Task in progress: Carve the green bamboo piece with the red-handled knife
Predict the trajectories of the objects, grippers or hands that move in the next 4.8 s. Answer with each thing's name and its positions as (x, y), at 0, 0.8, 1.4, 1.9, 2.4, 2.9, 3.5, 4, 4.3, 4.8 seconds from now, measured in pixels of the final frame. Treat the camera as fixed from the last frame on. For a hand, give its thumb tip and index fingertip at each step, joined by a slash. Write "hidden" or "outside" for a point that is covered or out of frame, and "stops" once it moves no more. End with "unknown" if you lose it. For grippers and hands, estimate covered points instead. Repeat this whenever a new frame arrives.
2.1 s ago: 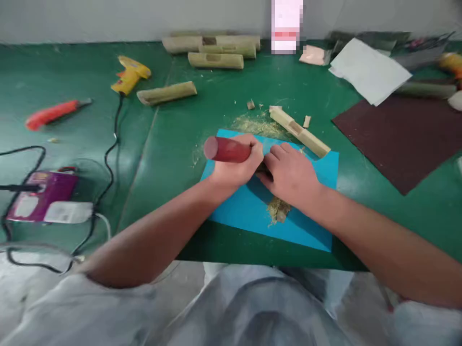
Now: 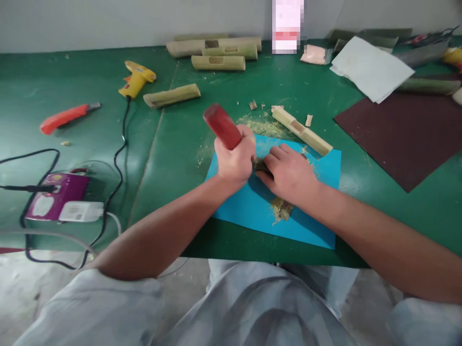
red-handled knife: (228, 134) (235, 132) (240, 135) (228, 129) (234, 132) (226, 126) (242, 122) (233, 127) (236, 127) (224, 128)
left hand: (255, 136)/(247, 156) (262, 123)/(251, 145) (267, 126)/(253, 149) (254, 132)/(249, 148) (264, 125)/(255, 147) (253, 124)/(249, 144) (266, 126)/(252, 148) (260, 122)/(257, 143) (269, 118)/(254, 143) (252, 128)/(249, 143)

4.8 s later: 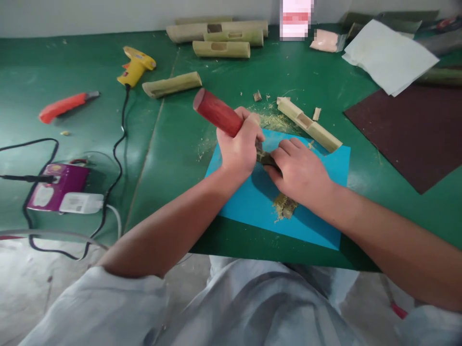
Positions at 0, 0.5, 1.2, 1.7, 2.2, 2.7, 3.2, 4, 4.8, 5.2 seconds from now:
red-handled knife: (226, 119) (245, 128) (213, 104) (248, 156) (246, 154) (237, 146) (200, 123) (153, 104) (136, 97) (147, 103)
green bamboo piece: (266, 160) (272, 163) (259, 155) (271, 162) (257, 144) (251, 134) (232, 98) (203, 66) (192, 59) (202, 69)
blue paper sheet: (275, 187) (275, 187) (275, 187) (275, 187) (275, 187) (269, 181) (261, 173) (260, 162) (264, 148) (264, 158)
left hand: (256, 120)/(252, 136) (274, 124)/(261, 145) (247, 102)/(246, 126) (243, 153)/(252, 151) (232, 149)/(244, 142) (234, 138)/(243, 128) (216, 115)/(223, 92) (200, 98)/(196, 73) (198, 91)/(193, 75) (202, 100)/(193, 73)
right hand: (268, 163)/(271, 165) (268, 163)/(271, 165) (270, 162)/(275, 154) (319, 141)/(331, 126) (305, 230)/(309, 211) (309, 228)/(308, 223) (320, 216)/(318, 216) (339, 198)/(339, 194) (354, 172)/(344, 172) (330, 198)/(329, 201)

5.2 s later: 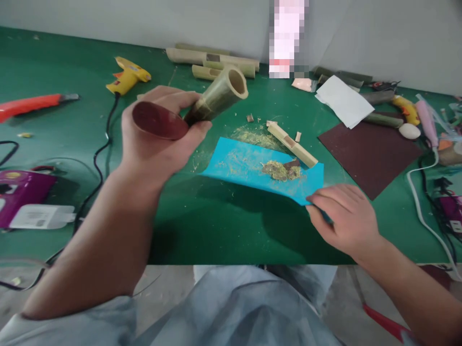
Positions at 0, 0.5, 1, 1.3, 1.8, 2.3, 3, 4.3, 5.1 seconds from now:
red-handled knife: (162, 121) (225, 165) (266, 197) (230, 157) (261, 152) (255, 162) (264, 161) (245, 157) (248, 152)
green bamboo piece: (214, 99) (247, 152) (278, 186) (272, 185) (271, 188) (273, 187) (276, 190) (266, 181) (266, 181)
blue paper sheet: (261, 171) (260, 192) (265, 197) stops
left hand: (210, 122)/(204, 100) (232, 158)/(240, 147) (253, 184)/(262, 179) (271, 164)/(269, 161) (294, 159)/(282, 173) (289, 170)/(280, 178) (289, 167)/(278, 173) (270, 159)/(260, 171) (273, 156)/(262, 168)
right hand: (311, 203)/(310, 206) (292, 235)/(296, 221) (282, 194)/(283, 187) (277, 193)/(281, 187) (277, 194)/(278, 188) (278, 193)/(279, 186) (272, 192)/(274, 188) (263, 181)/(266, 181) (262, 181)/(266, 182)

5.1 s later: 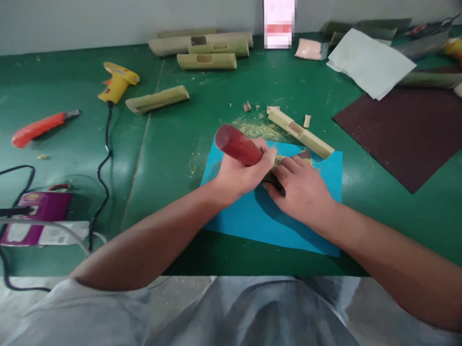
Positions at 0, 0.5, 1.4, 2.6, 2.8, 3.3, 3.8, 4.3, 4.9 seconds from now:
red-handled knife: (243, 150) (248, 152) (239, 137) (254, 148) (246, 143) (245, 137) (246, 137) (244, 135) (234, 129)
left hand: (275, 151)/(263, 168) (277, 148)/(264, 162) (271, 131)/(260, 153) (289, 140)/(263, 161) (283, 145)/(262, 167) (281, 132)/(268, 156) (278, 141)/(259, 164) (281, 129)/(266, 153) (274, 128)/(261, 154)

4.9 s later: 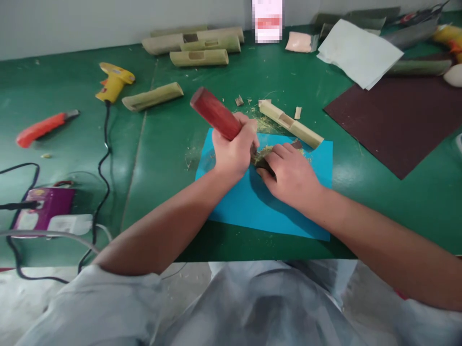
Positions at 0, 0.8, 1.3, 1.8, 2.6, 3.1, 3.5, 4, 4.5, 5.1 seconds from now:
red-handled knife: (222, 120) (235, 131) (223, 125) (227, 130) (220, 119) (232, 127) (222, 119) (233, 124) stops
left hand: (261, 118)/(251, 144) (271, 127)/(257, 152) (263, 117)/(250, 144) (265, 122)/(252, 144) (256, 115)/(247, 144) (270, 120)/(256, 144) (260, 116)/(252, 142) (271, 119)/(255, 144) (265, 113)/(256, 141) (269, 117)/(255, 139)

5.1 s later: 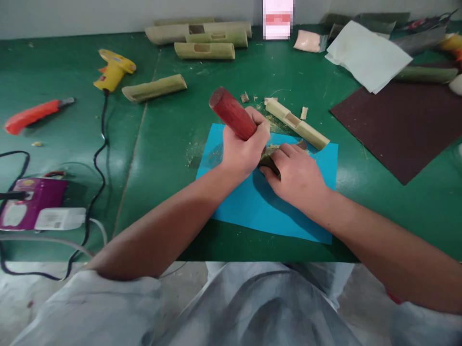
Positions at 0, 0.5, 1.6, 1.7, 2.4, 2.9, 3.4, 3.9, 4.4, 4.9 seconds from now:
red-handled knife: (238, 119) (231, 124) (239, 100) (235, 102) (242, 116) (256, 114) (248, 104) (247, 107) (250, 111) (239, 101)
left hand: (278, 116)/(262, 138) (265, 114)/(260, 141) (279, 118)/(254, 141) (273, 111)/(253, 136) (274, 123)/(263, 141) (287, 126)/(267, 140) (282, 118)/(267, 138) (278, 117)/(264, 136) (278, 126)/(264, 141) (272, 118)/(256, 136)

